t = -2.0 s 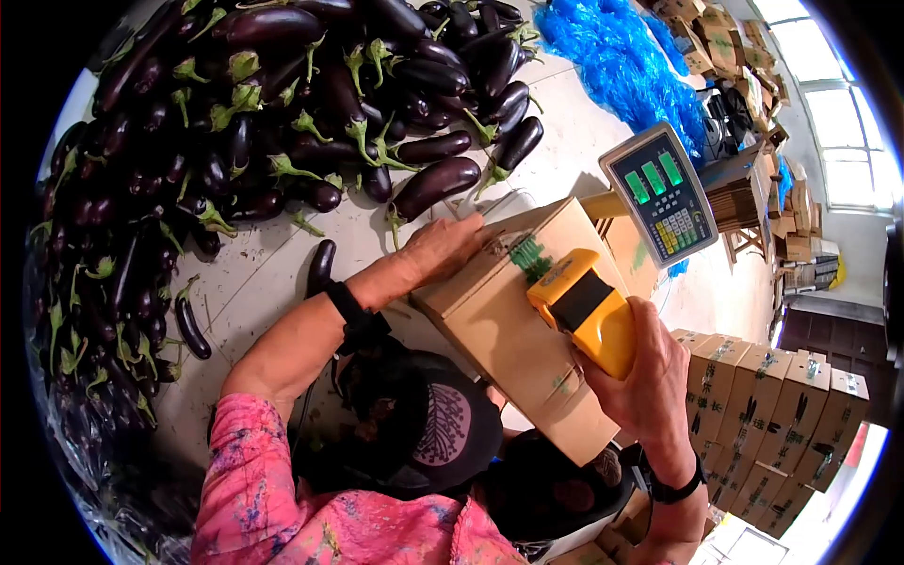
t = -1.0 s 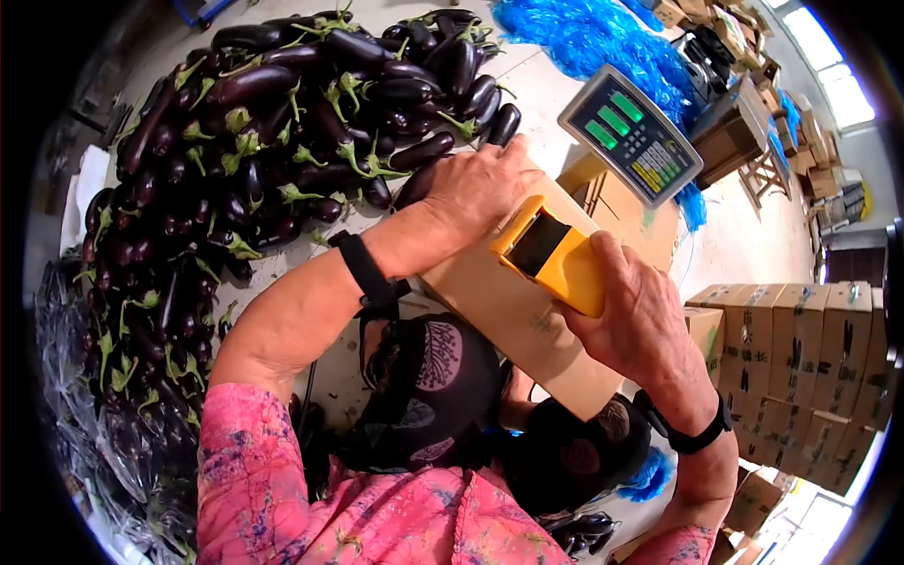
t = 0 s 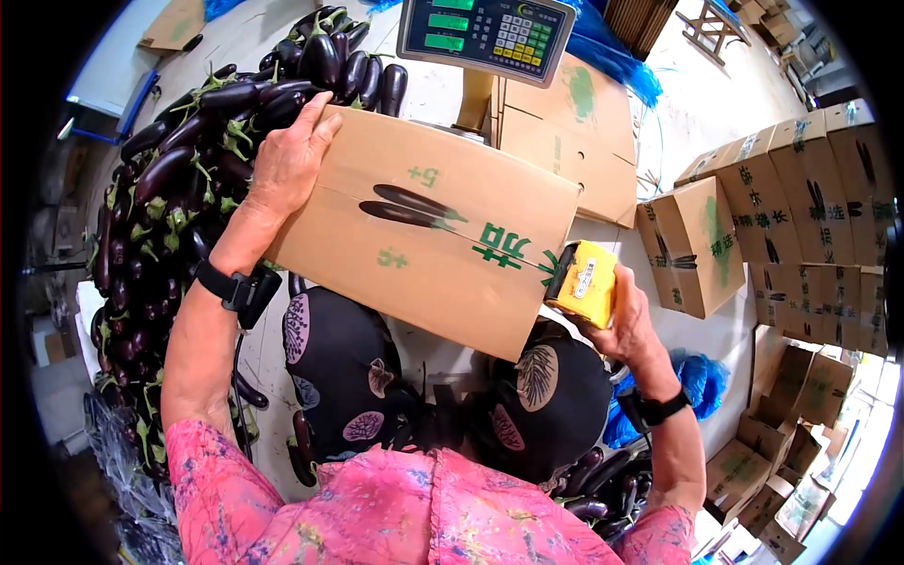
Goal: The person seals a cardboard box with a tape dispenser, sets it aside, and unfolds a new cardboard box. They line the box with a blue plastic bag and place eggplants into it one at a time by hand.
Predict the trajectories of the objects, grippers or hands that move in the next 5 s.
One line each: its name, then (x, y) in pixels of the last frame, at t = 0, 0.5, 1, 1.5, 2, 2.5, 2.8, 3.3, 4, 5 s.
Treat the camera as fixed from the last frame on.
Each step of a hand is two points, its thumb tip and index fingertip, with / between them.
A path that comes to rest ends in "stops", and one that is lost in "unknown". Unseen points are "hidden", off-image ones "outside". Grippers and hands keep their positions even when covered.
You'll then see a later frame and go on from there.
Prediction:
cardboard box with green print: (424, 229) (419, 231) (415, 233) (412, 233) (378, 197) (332, 252) (370, 275) (364, 265) (392, 258) (352, 224)
yellow tape dispenser: (583, 282) (566, 298) (533, 265) (560, 293) (582, 319) stops
stack of flattened cardboard boxes: (568, 141) (568, 141) (568, 141) (568, 141) (568, 141) (568, 141) (571, 140) (642, 90) (574, 60) (568, 54)
left hand: (334, 118)/(329, 93) (334, 116)/(332, 92) (328, 117)/(326, 89) (325, 111)/(328, 91) (252, 124)/(263, 120) (195, 214)/(213, 207) (215, 250)/(237, 244) (217, 283)/(241, 277) (220, 290)/(249, 282) (223, 190)/(263, 182)
right hand: (573, 315)/(598, 265) (582, 330)/(604, 303) (557, 281)/(564, 260) (570, 239)/(569, 256) (506, 218)/(513, 212) (490, 205)/(533, 165) (496, 180)/(510, 151) (646, 116)/(660, 102) (599, 108)/(622, 80) (468, 180)/(485, 176)

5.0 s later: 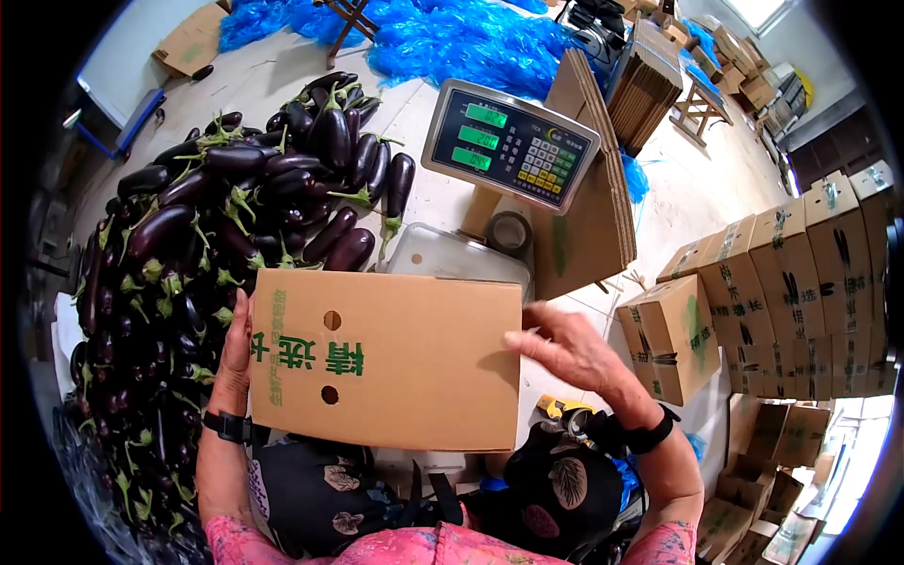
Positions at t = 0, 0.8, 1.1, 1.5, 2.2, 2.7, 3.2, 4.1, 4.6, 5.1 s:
cardboard box with green print: (384, 359) (444, 338) (450, 340) (436, 357) (332, 401) (394, 351) (397, 353) (374, 367) stops
long reddish-purple eggplant: hidden hidden hidden hidden hidden (303, 521) (303, 521) (302, 528) (233, 495) (245, 482)
left hand: (236, 288)/(277, 283) (263, 304)/(303, 290) (285, 308)/(325, 289) (345, 324)/(335, 265) (310, 313)/(312, 310) (288, 365)/(285, 353) (324, 508)/(301, 493) (304, 542)/(284, 528) (201, 514)/(201, 493) (198, 502)/(213, 479)
right hand: (507, 340)/(512, 322) (466, 520)/(444, 486) (445, 525)/(424, 506) (402, 530)/(398, 485) (554, 309)/(537, 306) (541, 302)/(545, 304) (563, 262)/(575, 245) (561, 282)/(573, 266) (546, 267)/(553, 247) (524, 298)/(535, 276)

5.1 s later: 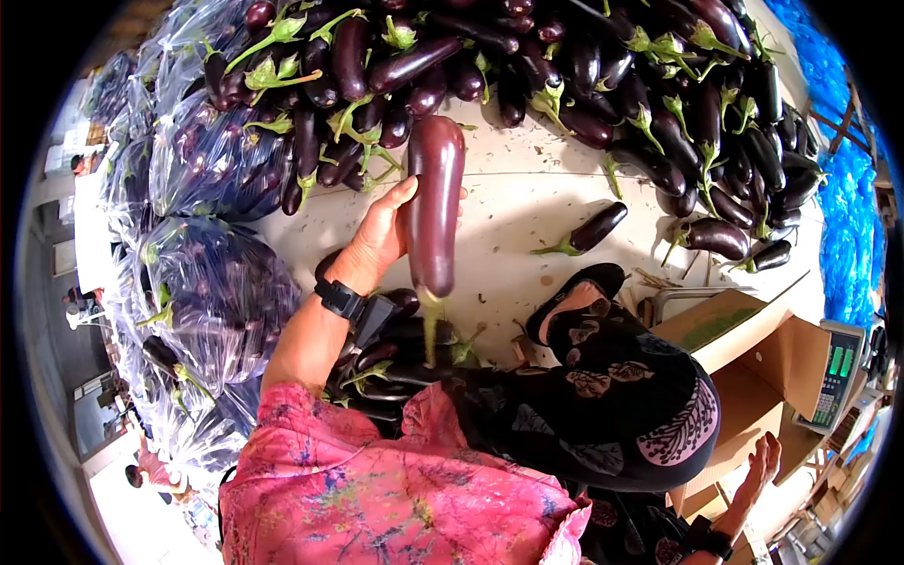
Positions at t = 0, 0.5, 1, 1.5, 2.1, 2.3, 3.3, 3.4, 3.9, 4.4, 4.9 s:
cardboard box with green print: (749, 381) (749, 381) (749, 381) (749, 381) (749, 381) (749, 381) (749, 381) (749, 381) (741, 387) (726, 387) (734, 376)
long reddish-purple eggplant: (434, 205) (362, 266) (351, 267) (351, 267) (351, 267) (351, 267) (351, 267) (351, 267) hidden hidden hidden
plump dark purple eggplant: (397, 302) (397, 302) (394, 294) (435, 258) (483, 223) (478, 235) hidden hidden hidden hidden hidden
left hand: (410, 177)/(451, 178) (355, 270)/(357, 236) (399, 306)/(409, 272) (413, 210)/(463, 219) (483, 197)/(497, 202) (486, 240)/(489, 217) (493, 359)/(495, 355) (499, 346)/(499, 341) (550, 248)/(547, 243) (743, 235)/(731, 226) (743, 306)/(736, 295)
right hand: (765, 440)/(768, 434) (762, 441)/(764, 430) (752, 437)/(752, 429) (752, 438)/(752, 429) (750, 431)/(749, 421) (749, 432)/(748, 422) (774, 451)/(775, 446) (776, 443)/(782, 436) (744, 427)/(769, 429) (733, 416)/(753, 421) (746, 418)/(752, 407)

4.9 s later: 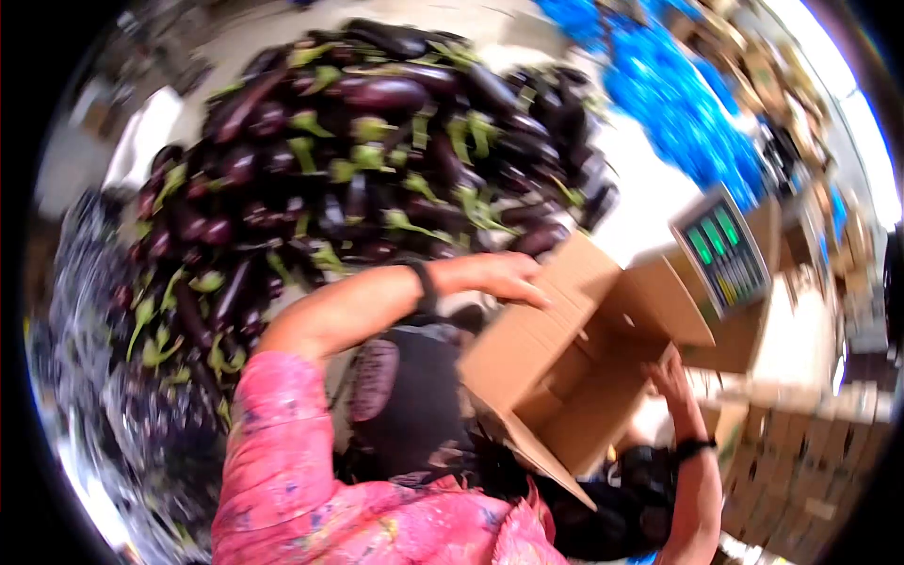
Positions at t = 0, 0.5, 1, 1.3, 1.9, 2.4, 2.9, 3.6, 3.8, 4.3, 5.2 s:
cardboard box with green print: (586, 360) (584, 371) (607, 335) stops
blue plastic bag: hidden hidden (605, 519) (605, 519) (585, 530) outside (632, 519) (516, 357) (558, 383) (616, 413) (621, 435)
left hand: (544, 307)/(543, 296) (549, 322)/(538, 319) (549, 266)/(540, 262) (590, 273)/(578, 265) (643, 505)/(666, 496) outside/(665, 561) (649, 475)/(671, 436) (462, 310)/(493, 246) (585, 338)/(596, 288) (685, 348)/(681, 346) (665, 367)/(673, 351)
right hand: (649, 367)/(655, 349) (672, 369)/(673, 360) (646, 522)/(641, 521) (589, 514)/(569, 531) (581, 541)/(577, 543) outside (692, 564)/(699, 542) (606, 410)/(610, 382) (618, 419)/(626, 388) (650, 415)/(642, 407) (657, 480)/(689, 400)

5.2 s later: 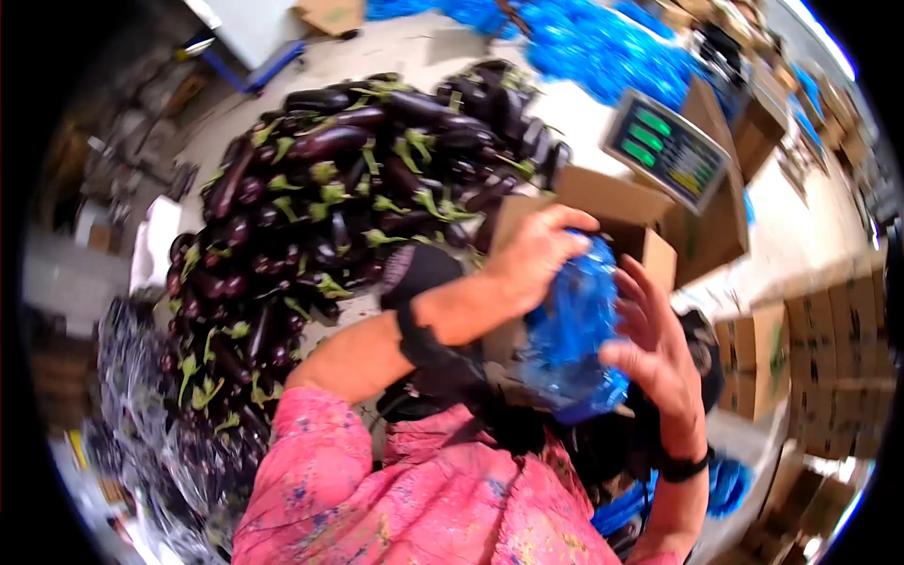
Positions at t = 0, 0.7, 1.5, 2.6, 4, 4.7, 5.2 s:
blue plastic bag: (576, 328) (590, 314) (554, 267) (570, 263) (583, 251) (607, 260) (591, 293)
left hand: (586, 243)/(596, 230) (570, 274)/(574, 266) (456, 168)/(448, 179) (506, 197)/(496, 203) (596, 379)/(594, 290) (551, 316)/(557, 310) (435, 374)/(441, 374)
right hand: (604, 347)/(625, 264) (610, 274)/(597, 257) (709, 272)/(698, 274) (677, 249)/(685, 255) (627, 256)/(640, 269) (685, 258)/(686, 271) (627, 438)/(622, 425)

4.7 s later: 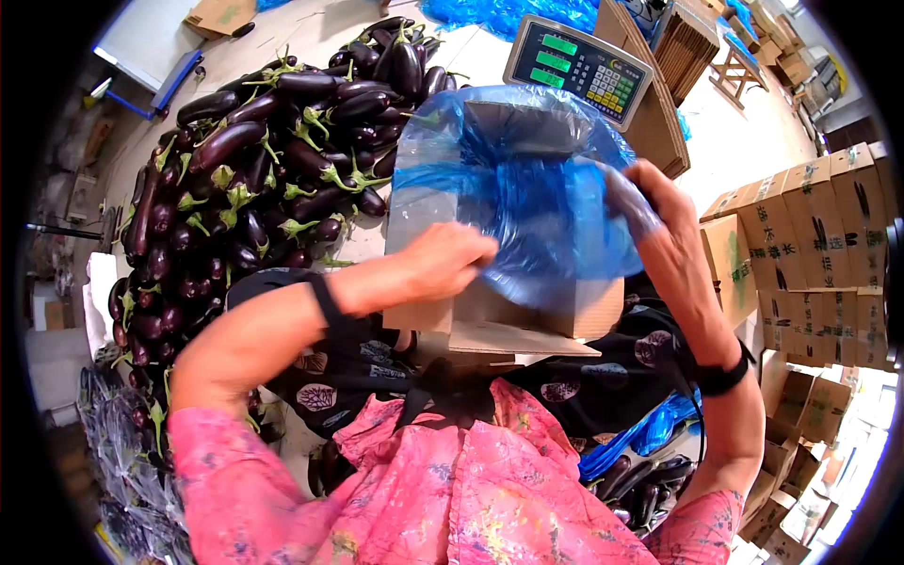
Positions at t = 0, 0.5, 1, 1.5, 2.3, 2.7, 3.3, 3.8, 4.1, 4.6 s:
cardboard box with green print: (501, 247) (501, 247) (501, 247) (498, 240) (494, 247) (522, 220) stops
blue plastic bag: (523, 198) (517, 236) (520, 237) (513, 226) (516, 258) (502, 213) (543, 221) (559, 248) (546, 246) (524, 214)
dark purple eggplant with green stem: (432, 83) (432, 83) (432, 83) (432, 83) (432, 83) (432, 83) (432, 83) (432, 83) (432, 83) (384, 101)
left hand: (473, 271)/(478, 262) (371, 358)/(378, 355) (352, 274)/(352, 253) (406, 220)/(392, 216) (411, 236)/(398, 240) (385, 249)/(394, 245) (330, 323)/(334, 318) (414, 148)/(412, 135) (421, 130)/(418, 127) (358, 137)/(368, 145)
right hand: (610, 179)/(614, 195) (590, 383)/(581, 370) (624, 316)/(629, 304) (536, 231)/(557, 211) (475, 271)/(477, 271) (500, 248)/(492, 250) (514, 239)/(512, 238) (535, 282)/(537, 276) (518, 296)/(515, 291) (507, 244)/(501, 238)

